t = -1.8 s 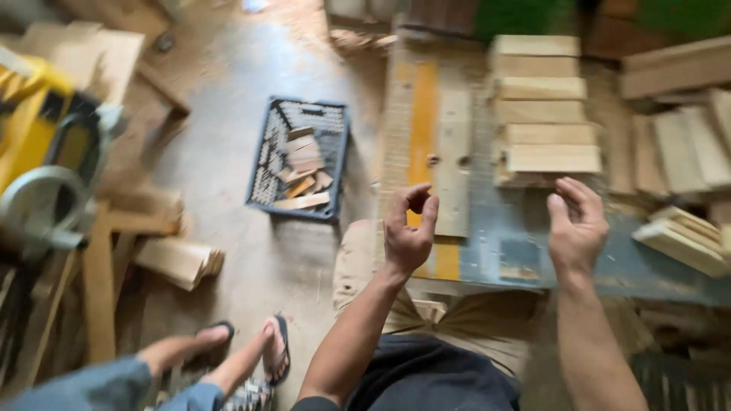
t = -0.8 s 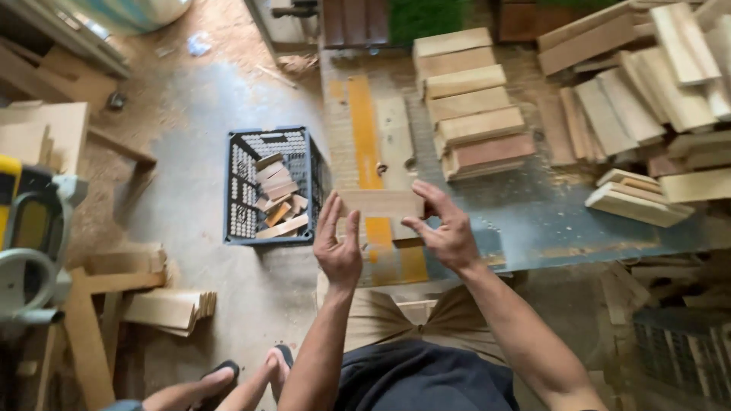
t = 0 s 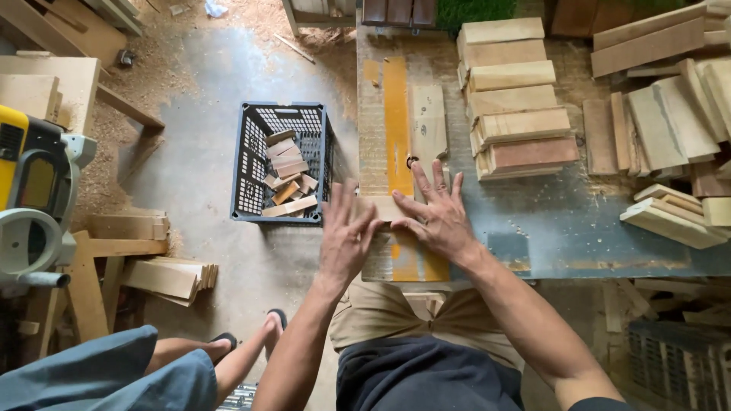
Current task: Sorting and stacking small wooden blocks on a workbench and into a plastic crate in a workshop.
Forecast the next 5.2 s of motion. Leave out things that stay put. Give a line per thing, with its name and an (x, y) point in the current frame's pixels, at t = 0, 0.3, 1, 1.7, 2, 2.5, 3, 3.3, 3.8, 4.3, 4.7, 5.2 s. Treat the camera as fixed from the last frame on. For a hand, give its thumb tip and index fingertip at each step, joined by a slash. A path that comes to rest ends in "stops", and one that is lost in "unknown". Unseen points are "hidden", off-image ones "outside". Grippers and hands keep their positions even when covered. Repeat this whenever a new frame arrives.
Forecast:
pale wooden block: (386, 209) (388, 185) (385, 159) (385, 137) (386, 107) (373, 111) (377, 213) (380, 211) (382, 179) (382, 165) (382, 162) (382, 157)
left hand: (383, 219)/(381, 207) (383, 195)/(379, 180) (384, 170)/(378, 154) (382, 146)/(377, 132) (384, 117)/(378, 104) (378, 134)/(365, 132) (360, 207)/(339, 191) (370, 209)/(353, 183) (381, 191)/(371, 167) (382, 177)/(373, 154) (382, 173)/(373, 150) (383, 169)/(374, 146)
right hand: (391, 226)/(392, 195) (396, 199)/(392, 169) (396, 172)/(393, 145) (394, 150)/(392, 124) (394, 120)/(391, 94) (424, 115)/(427, 104) (385, 229)/(385, 198) (388, 228)/(388, 199) (392, 196)/(386, 167) (393, 181)/(389, 155) (393, 176)/(389, 150) (393, 172)/(388, 145)

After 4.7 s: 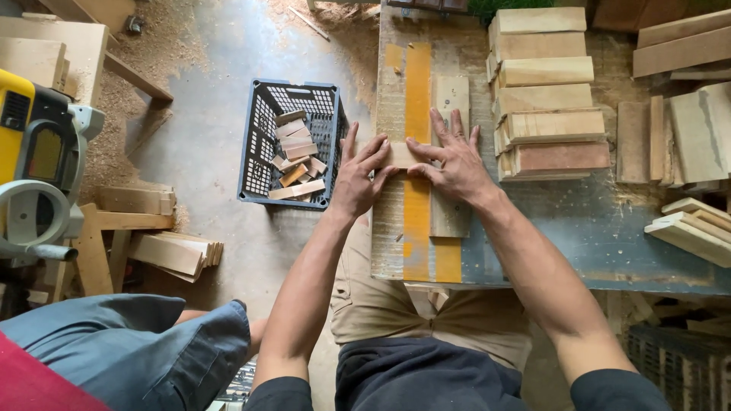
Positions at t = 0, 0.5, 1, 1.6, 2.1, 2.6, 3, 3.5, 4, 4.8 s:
pale wooden block: (399, 155) (399, 150) (399, 137) (402, 85) (405, 147) (388, 192) (314, 150) hidden hidden hidden
reddish-brown wooden block: (563, 156) (563, 156) (563, 156) (563, 156) (563, 156) (563, 156) (563, 156) (563, 156) (563, 156) (392, 205)
left hand: (398, 167)/(390, 142) (399, 163)/(391, 138) (399, 151)/(391, 126) (397, 96)/(391, 76) (391, 141)/(400, 155) (346, 212)/(350, 189) (295, 177)/(289, 167) (446, 226)/(444, 209) (556, 204)/(526, 150) (369, 200)/(353, 195)
right hand: (409, 172)/(406, 143) (410, 167)/(407, 138) (411, 155)/(407, 126) (414, 99)/(418, 75) (436, 144)/(434, 107) (426, 178)/(426, 169) (405, 190)/(412, 146) (569, 191)/(579, 172) (576, 186)/(618, 149) (424, 203)/(427, 190)

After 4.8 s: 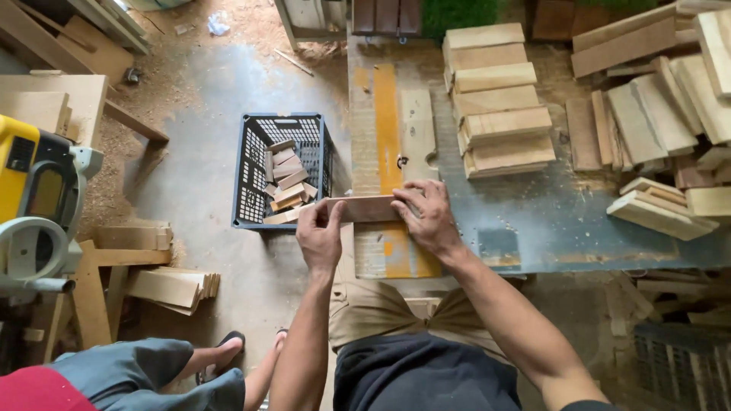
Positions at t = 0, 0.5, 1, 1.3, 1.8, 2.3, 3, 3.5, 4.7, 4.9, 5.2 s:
reddish-brown wooden block: (367, 209) (379, 204) (377, 167) (374, 157) (374, 116) (367, 155) (375, 207) (379, 174) (379, 119) (391, 117) (390, 166)
left hand: (343, 205)/(329, 202) (376, 214)/(369, 195) (374, 175)/(368, 159) (374, 165)/(366, 149) (371, 124)/(366, 106) (367, 159)/(342, 140) (378, 220)/(365, 198) (377, 181)/(367, 163) (373, 127)/(366, 107) (376, 125)/(377, 126) (359, 162)/(370, 158)
right hand: (394, 203)/(396, 192) (382, 218)/(384, 193) (383, 179)/(382, 154) (382, 168)/(382, 144) (377, 125)/(378, 101) (373, 198)/(378, 142) (383, 227)/(381, 197) (385, 185)/(382, 159) (387, 123)/(389, 99) (397, 134)/(401, 98) (410, 150)/(410, 121)

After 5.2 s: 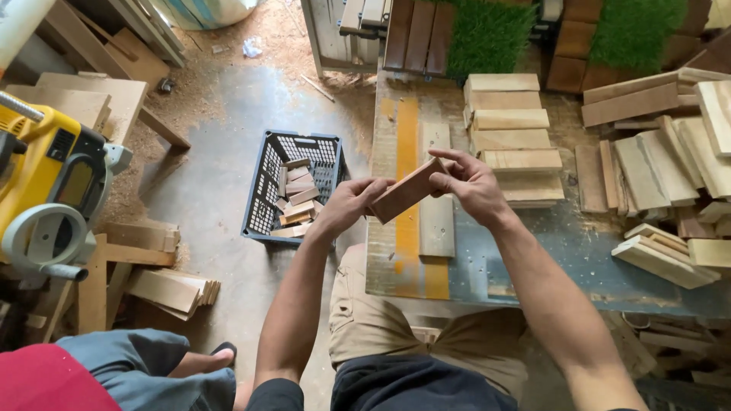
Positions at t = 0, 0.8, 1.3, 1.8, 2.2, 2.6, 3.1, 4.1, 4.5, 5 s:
reddish-brown wooden block: (407, 191) (299, 175) (298, 220) stops
light tan wooden block: (525, 188) (525, 188) (525, 188) (528, 194) (468, 205) (389, 215) (386, 233) (395, 186) (397, 175) (397, 143)
left hand: (385, 182)/(394, 180) (280, 194)/(269, 203) (460, 216)/(451, 189) (515, 232)/(498, 188) (443, 226)/(428, 201) (368, 227)/(352, 211) (379, 244)/(365, 223) (393, 196)/(390, 181) (394, 185)/(390, 170) (394, 152)/(393, 139)
right hand: (432, 176)/(434, 150) (411, 184)/(407, 160) (555, 201)/(566, 180) (543, 218)/(566, 196) (491, 223)/(511, 200) (414, 231)/(422, 201) (398, 250)/(409, 224) (401, 199)/(405, 177) (402, 187)/(406, 165) (404, 153)/(405, 132)

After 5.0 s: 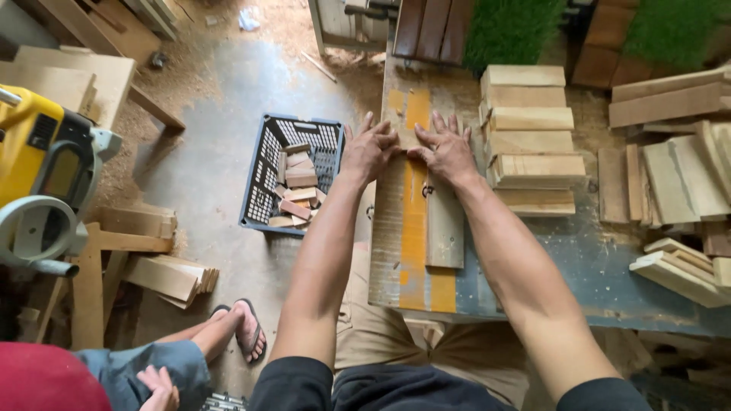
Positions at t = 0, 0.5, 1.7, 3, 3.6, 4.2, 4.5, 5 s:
light tan wooden block: (404, 139) (396, 148) (400, 196) (395, 178) (305, 194) hidden hidden hidden
orange-tan wooden block: (535, 200) (535, 200) (535, 200) (535, 200) (535, 200) (535, 200) (530, 222) (393, 235)
left hand: (401, 149)/(400, 134) (402, 168)/(391, 151) (404, 206)/(394, 189) (382, 181)/(382, 200) (276, 185)/(258, 200) (535, 248)/(507, 200) (528, 262)/(511, 226) (376, 247)/(360, 233)
right hand: (412, 151)/(413, 128) (427, 170)/(433, 143) (408, 209)/(411, 186) (413, 178)/(410, 155) (397, 208)/(392, 182) (556, 227)/(580, 202) (553, 250)/(570, 240) (427, 253)/(424, 245)

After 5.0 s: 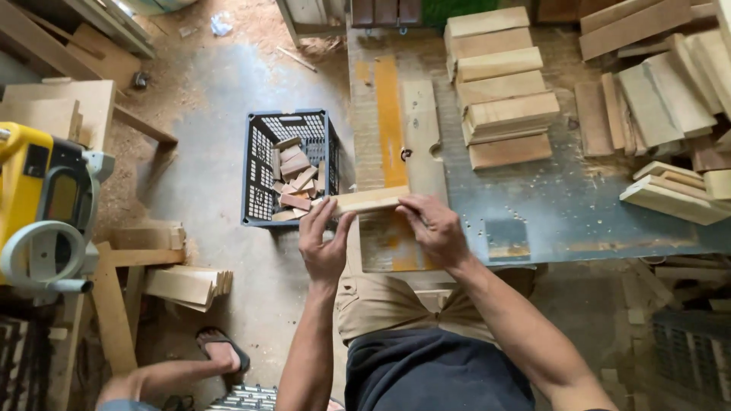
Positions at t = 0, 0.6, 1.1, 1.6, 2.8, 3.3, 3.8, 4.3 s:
orange-tan wooden block: (370, 201) (374, 203) (375, 208) (374, 209) (374, 134) (377, 104) (368, 196) (376, 204)
left hand: (352, 213)/(334, 201) (370, 219)/(353, 195) (360, 228)/(355, 211) (371, 221)/(366, 206) (368, 142)/(364, 130) (357, 111)/(356, 86) (371, 188)/(325, 167) (371, 208)/(359, 187)
right hand: (401, 211)/(397, 203) (403, 210)/(391, 178) (393, 223)/(392, 208) (387, 222)/(388, 195) (384, 143)/(386, 122) (390, 114)/(388, 83) (382, 218)/(384, 181) (387, 218)/(388, 190)

